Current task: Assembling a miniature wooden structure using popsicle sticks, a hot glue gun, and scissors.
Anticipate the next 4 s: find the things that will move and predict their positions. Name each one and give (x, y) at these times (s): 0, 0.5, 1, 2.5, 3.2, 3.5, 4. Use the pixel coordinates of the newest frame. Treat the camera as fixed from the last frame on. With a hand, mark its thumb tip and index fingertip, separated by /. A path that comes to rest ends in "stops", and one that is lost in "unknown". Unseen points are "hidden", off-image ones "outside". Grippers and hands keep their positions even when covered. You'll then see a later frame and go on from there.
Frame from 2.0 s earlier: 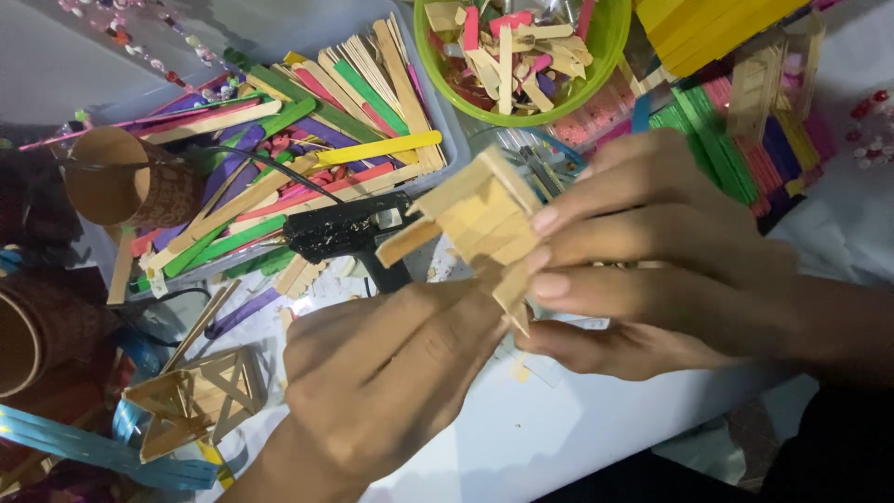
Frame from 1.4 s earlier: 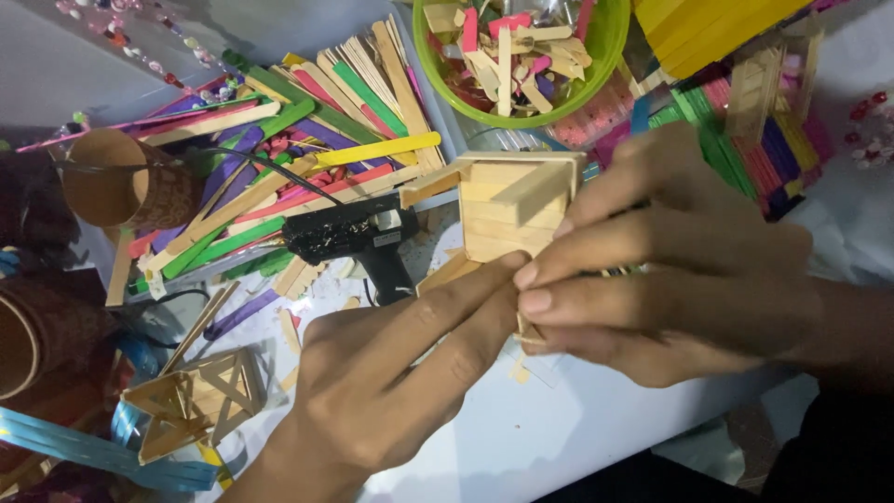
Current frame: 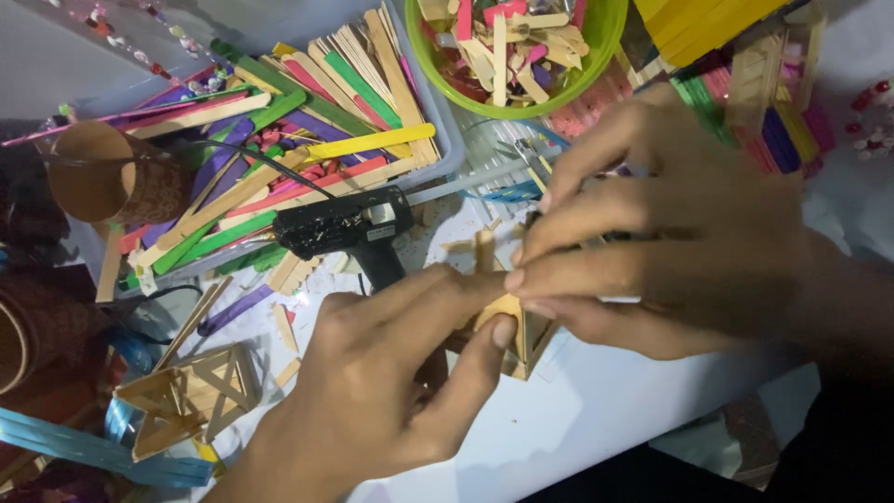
miniature popsicle-stick table: (506, 307) (504, 304) (509, 292) (492, 235) (517, 238) (492, 222) (511, 228)
left hand: (501, 321)/(522, 288) (505, 320)/(511, 290) (506, 329)/(509, 301) (496, 309)/(474, 280) (500, 298)/(500, 268) (476, 287)/(461, 279) (480, 308)/(516, 279)
right hand: (526, 299)/(519, 290) (518, 283)/(514, 267) (568, 205)/(553, 191) (529, 287)/(522, 251) (541, 300)/(518, 274) (545, 325)/(514, 235) (540, 280)/(536, 271)

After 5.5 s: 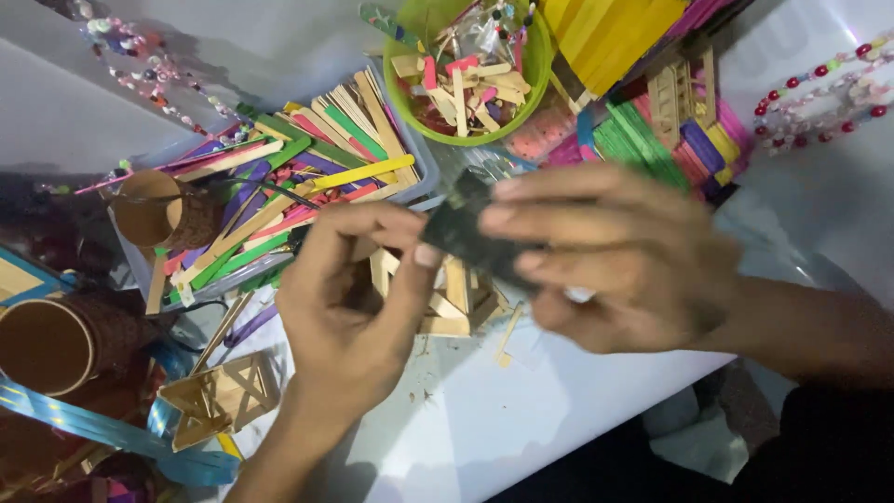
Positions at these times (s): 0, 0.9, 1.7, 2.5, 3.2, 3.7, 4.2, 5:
miniature popsicle-stick table: (436, 296) (433, 332) (440, 318) (420, 289) (454, 284) (485, 261) (431, 239) (469, 242)
black sandpaper piece: (478, 240) (424, 255) (429, 219) (520, 237) hidden hidden hidden hidden
left hand: (432, 248)/(418, 226) (410, 273)/(362, 269) (414, 263)/(368, 267) (389, 252)/(360, 265) (419, 278)/(418, 255) (501, 321)/(472, 220) (454, 276)/(419, 210) (457, 304)/(410, 215)
right hand: (524, 312)/(525, 257) (494, 324)/(453, 303) (479, 275)/(452, 245) (594, 238)/(526, 225) (475, 293)/(463, 270) (503, 247)/(505, 210) (488, 298)/(462, 218) (500, 297)/(493, 195)

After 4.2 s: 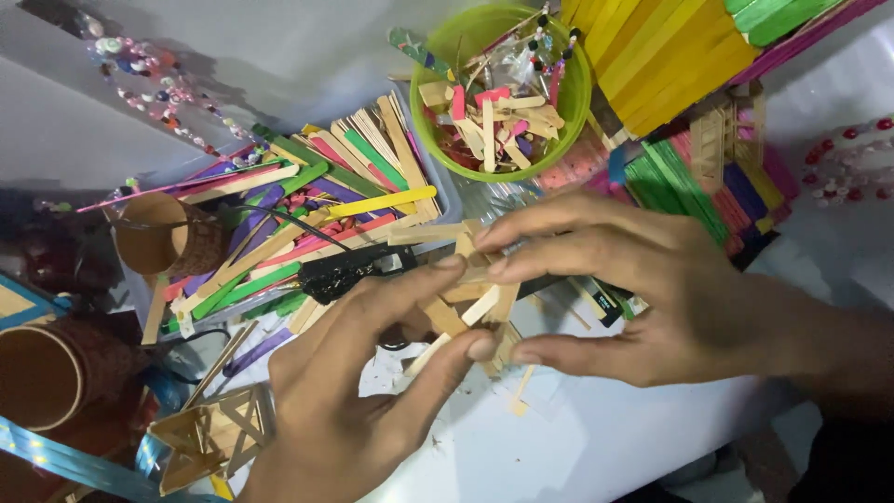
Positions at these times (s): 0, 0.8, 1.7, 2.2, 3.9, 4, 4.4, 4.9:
miniature popsicle-stick table: (461, 296) (504, 303) (497, 299) (498, 298) hidden hidden (385, 380) (452, 353)
left hand: (485, 340)/(452, 268) (487, 371)/(443, 277) (501, 359)/(450, 292) (505, 394)/(443, 266) unknown
right hand: (520, 361)/(497, 275) (531, 358)/(536, 256) (525, 350)/(521, 242) (546, 317)/(553, 261) (602, 231)/(578, 229) (575, 241)/(563, 241) (552, 287)/(550, 277) (584, 357)/(552, 332)

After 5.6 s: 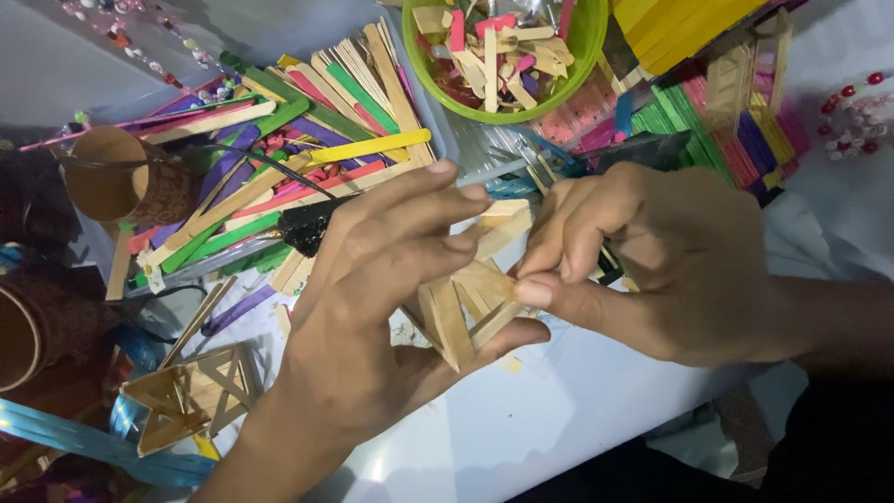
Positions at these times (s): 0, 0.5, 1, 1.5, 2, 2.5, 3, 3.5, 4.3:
miniature popsicle-stick table: (464, 291) (467, 286) (466, 287) (466, 288) (469, 294) (471, 306) (472, 306) (445, 319) (436, 232)
short plain wooden stick: (489, 282) (508, 281) (483, 279) (479, 281) (493, 287) (512, 310) (503, 317) (533, 288) (480, 279)
left hand: (538, 336)/(460, 253) (528, 345)/(450, 261) (531, 333)/(443, 261) (530, 345)/(438, 253) (531, 340)/(475, 282) (519, 367)/(477, 288) (524, 362)/(479, 288) (521, 378)/(468, 258) (463, 313)/(472, 298)
right hand: (525, 290)/(567, 270) (561, 246)/(557, 218) (521, 301)/(511, 266) (526, 297)/(505, 276) (520, 304)/(501, 278) (550, 298)/(523, 280) (536, 342)/(515, 307) (548, 297)/(543, 234) (562, 250)/(552, 204)

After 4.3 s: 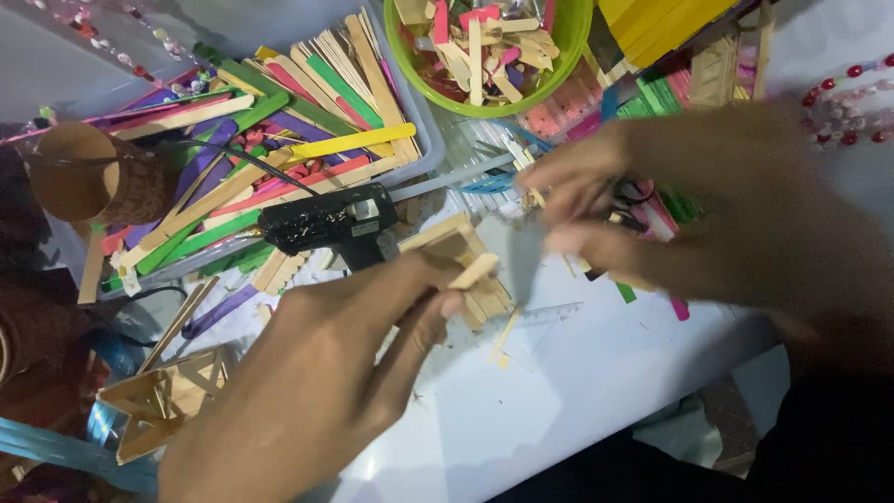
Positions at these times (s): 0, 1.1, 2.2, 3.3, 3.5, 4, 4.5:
black-handled scissors: (626, 198) (594, 189) (484, 277) (467, 269) (465, 271) (469, 266) (472, 266)
short plain wooden stick: (469, 274) (439, 294) (303, 295) (320, 260) (318, 261) (318, 257) (326, 253)
left hand: (452, 309)/(461, 294) (428, 303)/(456, 303) (321, 308)/(371, 271) (341, 274)/(368, 249) (340, 273)/(363, 255) (340, 268)/(353, 258) (344, 257)/(340, 269)
right hand: (552, 244)/(541, 197) (640, 206)/(612, 189) (564, 413)/(500, 236) (531, 401)/(453, 233) (530, 398)/(455, 233) (537, 394)/(454, 229) (539, 394)/(454, 228)

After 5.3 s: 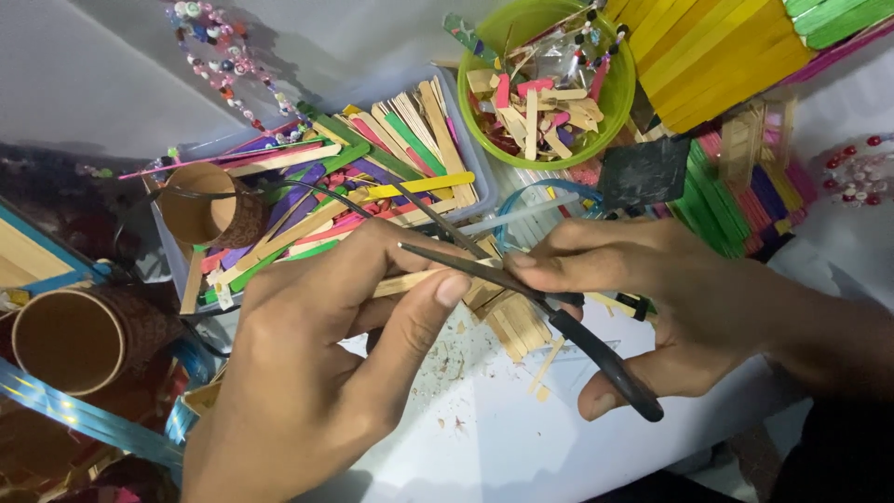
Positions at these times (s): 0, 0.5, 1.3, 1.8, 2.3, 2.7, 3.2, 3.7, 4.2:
miniature popsicle-stick table: (481, 258) (481, 258) (481, 258) (481, 258) (481, 258) (481, 258) (481, 258) (484, 272) (586, 260)
black-handled scissors: (538, 296) (537, 297) (528, 290) (523, 284) (669, 167) (667, 232) (657, 210) stops
short plain wooden stick: (433, 278) (432, 279) (424, 277) (430, 281) (421, 273) (469, 288) (563, 315) (639, 273) (704, 272)
left hand: (452, 285)/(439, 291) (451, 286)/(432, 298) (447, 278)/(429, 302) (450, 288)/(456, 279) (435, 275)/(479, 243) (469, 302)/(511, 249) (566, 333)/(550, 321) (501, 341)/(497, 296) (566, 316)/(550, 316)
right hand: (591, 414)/(525, 262) (588, 411)/(525, 263) (576, 402)/(519, 261) (569, 381)/(519, 251) (662, 266)/(651, 154) (723, 263)/(670, 242) (600, 333)/(581, 279) (654, 253)/(685, 191) (718, 246)/(700, 216)

